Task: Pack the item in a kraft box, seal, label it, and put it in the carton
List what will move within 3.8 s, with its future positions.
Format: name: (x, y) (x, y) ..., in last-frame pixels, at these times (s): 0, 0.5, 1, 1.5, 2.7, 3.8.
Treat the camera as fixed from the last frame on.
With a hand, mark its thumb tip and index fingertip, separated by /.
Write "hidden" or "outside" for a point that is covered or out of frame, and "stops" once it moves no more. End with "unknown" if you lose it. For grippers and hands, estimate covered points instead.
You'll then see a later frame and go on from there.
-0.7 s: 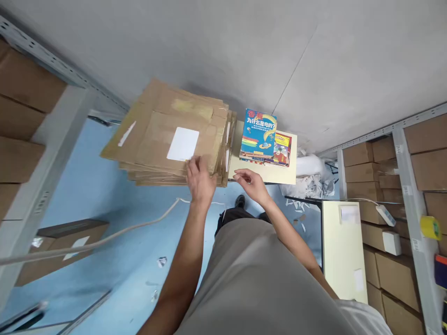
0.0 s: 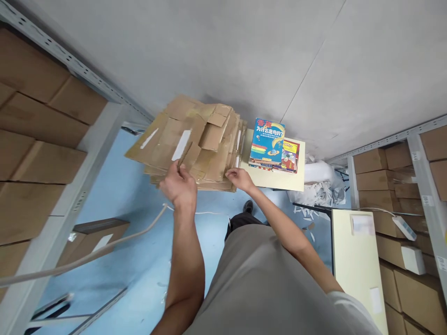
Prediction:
flattened cardboard box with white label: (175, 140) (147, 120) (180, 147) (177, 141) hidden hidden
small kraft box: (238, 149) (238, 147) (240, 148) (240, 140) outside outside
left hand: (185, 168)/(184, 161) (133, 165)/(127, 154) (210, 178)/(210, 170) (207, 171)/(202, 160) (393, 250)/(384, 237) (378, 256)/(381, 243)
right hand: (226, 176)/(225, 178) (215, 173)/(218, 178) (225, 172)/(234, 175) (251, 172)/(257, 176) (405, 334)/(392, 322) (402, 328)/(393, 319)

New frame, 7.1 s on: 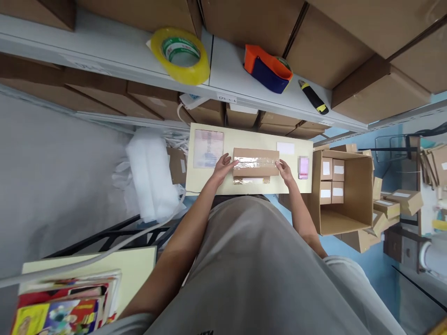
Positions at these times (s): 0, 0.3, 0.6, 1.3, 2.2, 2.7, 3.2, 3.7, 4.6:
orange and blue tape dispenser: (268, 70) (268, 70) (268, 70) (265, 63) (262, 165) (260, 174) (259, 173) (268, 149) (258, 160)
left hand: (240, 160)/(230, 152) (241, 160)/(231, 150) (240, 159)/(236, 143) (250, 130)/(252, 121) (251, 171)/(247, 161) (253, 168)/(249, 168) (247, 160)/(243, 163) (233, 149)/(230, 154) (231, 155)/(227, 160)
right hand: (275, 159)/(276, 159) (274, 160)/(279, 161) (273, 153)/(280, 147) (266, 81)/(272, 72) (258, 175)/(254, 165) (262, 185)/(264, 181) (259, 180)/(262, 181) (268, 156)/(281, 157) (254, 164)/(268, 164)

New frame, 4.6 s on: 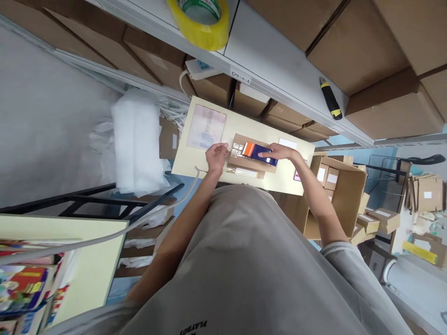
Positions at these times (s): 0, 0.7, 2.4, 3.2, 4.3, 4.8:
small kraft box: (251, 156) (260, 160) (268, 165) (265, 164) (260, 157) (261, 154)
orange and blue tape dispenser: (259, 154) (260, 156) hidden (286, 168) (291, 174) (291, 174)
left hand: (231, 142)/(225, 146) (236, 148)/(232, 147) (236, 151)/(234, 149) (237, 151)/(235, 149) (233, 163)/(233, 156) unknown

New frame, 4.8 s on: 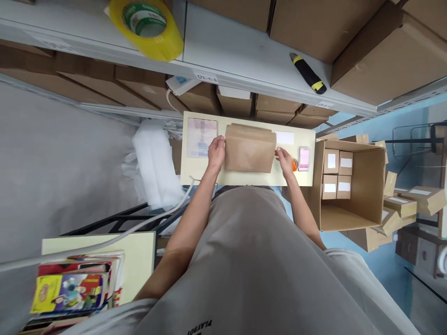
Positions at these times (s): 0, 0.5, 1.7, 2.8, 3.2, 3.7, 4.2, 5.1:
small kraft box: (250, 149) (250, 151) (247, 155) (248, 154) (245, 152) (237, 147) (237, 147) (244, 160)
flat pink item in translucent wrap: (202, 138) (202, 138) (202, 138) (201, 137) (185, 122) (258, 157) (263, 143) (242, 160)
right hand: (277, 146)/(275, 147) (274, 156)/(271, 159) (276, 164)/(274, 160) (273, 173)/(277, 168) (253, 158)/(257, 153) (252, 149)/(251, 136) (263, 152)/(262, 148) (239, 158)/(242, 152)

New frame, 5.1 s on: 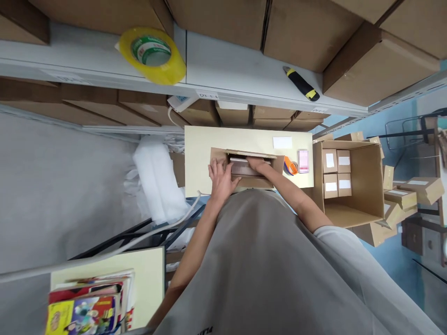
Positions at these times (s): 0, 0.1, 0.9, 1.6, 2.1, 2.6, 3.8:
flat pink item in translucent wrap: (244, 167) (245, 166) (253, 163) (253, 163) (253, 163) hidden hidden
left hand: (240, 177)/(234, 163) (238, 174)/(226, 156) (243, 175)/(234, 156) (245, 183)/(236, 162) (232, 170)/(224, 148) (229, 166)/(231, 165) (221, 167)/(221, 167)
right hand: (242, 166)/(244, 160) (249, 166)/(248, 160) (272, 168)/(273, 163) (259, 182)/(262, 168) (270, 169)/(273, 158) (271, 165)/(271, 167) (286, 170)/(286, 167)

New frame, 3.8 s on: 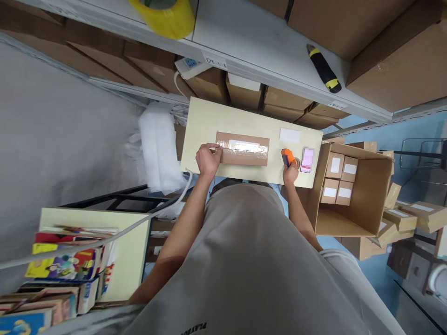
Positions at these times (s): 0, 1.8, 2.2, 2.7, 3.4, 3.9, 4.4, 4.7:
small kraft box: (242, 149) (208, 141) stops
orange and blue tape dispenser: (289, 158) (221, 152) (213, 149) (206, 149) (238, 151) stops
left hand: (219, 148)/(220, 148) (200, 148)/(211, 141) (192, 155)/(199, 150) (186, 158)/(197, 150) (205, 144)/(205, 143) (209, 147)/(209, 147) (222, 146)/(218, 147) (216, 142)/(214, 144)
right hand: (287, 166)/(288, 164) (224, 166)/(237, 162) (234, 166)/(236, 160) (228, 168)/(230, 162) (235, 159)/(254, 161) (236, 155)/(254, 154) stops

